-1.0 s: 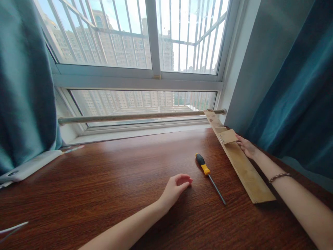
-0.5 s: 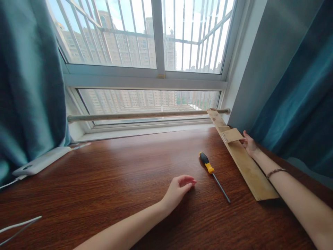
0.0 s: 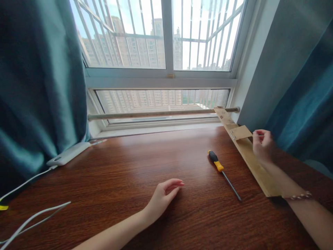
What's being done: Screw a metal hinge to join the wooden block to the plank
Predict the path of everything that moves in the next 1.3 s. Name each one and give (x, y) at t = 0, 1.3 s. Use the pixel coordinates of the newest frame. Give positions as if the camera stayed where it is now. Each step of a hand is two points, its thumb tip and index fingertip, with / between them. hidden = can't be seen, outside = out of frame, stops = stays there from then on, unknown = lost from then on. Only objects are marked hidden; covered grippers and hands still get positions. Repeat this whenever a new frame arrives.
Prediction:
right hand: (254, 132)/(255, 131) (237, 152)/(262, 142)

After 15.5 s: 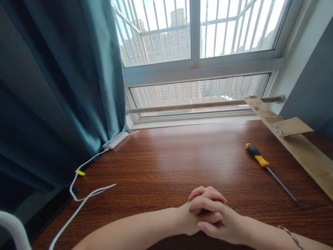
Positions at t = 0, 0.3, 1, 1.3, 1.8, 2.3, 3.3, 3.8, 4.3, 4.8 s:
left hand: (222, 223)/(227, 206) (222, 223)/(227, 206) (221, 224)/(227, 204) (221, 220)/(226, 202) (218, 207)/(222, 196) (219, 207)/(221, 195) (217, 210)/(221, 198) (219, 213)/(224, 199) (220, 215)/(224, 201) (222, 217)/(227, 202)
right hand: (199, 229)/(189, 213) (200, 230)/(189, 212) (201, 230)/(188, 205) (200, 224)/(188, 201) (200, 216)/(191, 201) (200, 215)/(190, 200) (198, 219)/(188, 201) (200, 221)/(188, 203) (200, 224)/(188, 205) (200, 223)/(189, 207)

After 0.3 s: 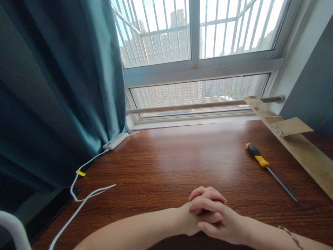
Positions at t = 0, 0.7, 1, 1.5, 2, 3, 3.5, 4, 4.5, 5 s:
left hand: (223, 224)/(227, 206) (222, 224)/(227, 204) (221, 220)/(226, 202) (218, 207)/(222, 196) (219, 207)/(222, 195) (217, 210)/(222, 199) (219, 213)/(224, 200) (220, 216)/(224, 201) stops
right hand: (200, 230)/(190, 212) (201, 230)/(188, 206) (201, 224)/(188, 201) (200, 216)/(191, 201) (200, 216)/(190, 200) (198, 219)/(188, 202) (201, 221)/(188, 204) (200, 224)/(189, 206) stops

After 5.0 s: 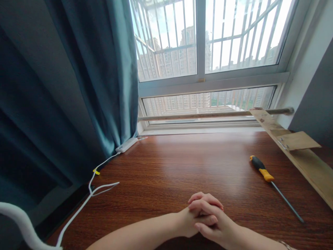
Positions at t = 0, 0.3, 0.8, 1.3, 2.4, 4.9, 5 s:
long wooden plank: (306, 160) (306, 160) (306, 160) (306, 160) (306, 160) (234, 171) (235, 171)
small wooden block with metal hinge: (299, 141) (299, 141) (299, 141) (299, 141) (299, 141) (223, 142) (224, 141)
left hand: (218, 224)/(224, 211) (219, 225)/(224, 212) (218, 228)/(224, 211) (218, 230)/(223, 213) (211, 208)/(212, 208) (232, 158)/(220, 139) (232, 154)/(223, 138)
right hand: (198, 227)/(189, 211) (198, 227)/(189, 212) (199, 230)/(189, 213) (200, 230)/(189, 214) (251, 170)/(246, 173) unknown

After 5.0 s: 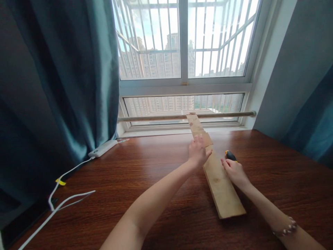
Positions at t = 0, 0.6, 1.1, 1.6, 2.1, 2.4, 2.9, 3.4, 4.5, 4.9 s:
small wooden block with metal hinge: (204, 140) (191, 142) (188, 147) stops
yellow and black screwdriver: (235, 161) (235, 162) (232, 134) (211, 130) (208, 129) (204, 127) (204, 129) (204, 131) (207, 131) (203, 131)
left hand: (211, 150)/(203, 136) (197, 146)/(197, 145) (193, 149)/(192, 147) stops
right hand: (221, 160)/(223, 169) (232, 163)/(236, 162) (233, 134)/(234, 133) (215, 130)/(220, 129) (212, 130)/(216, 129) (210, 130)/(211, 128) (210, 131)/(214, 126) (209, 131)/(213, 132) (211, 130)/(215, 130) (211, 134)/(213, 128)

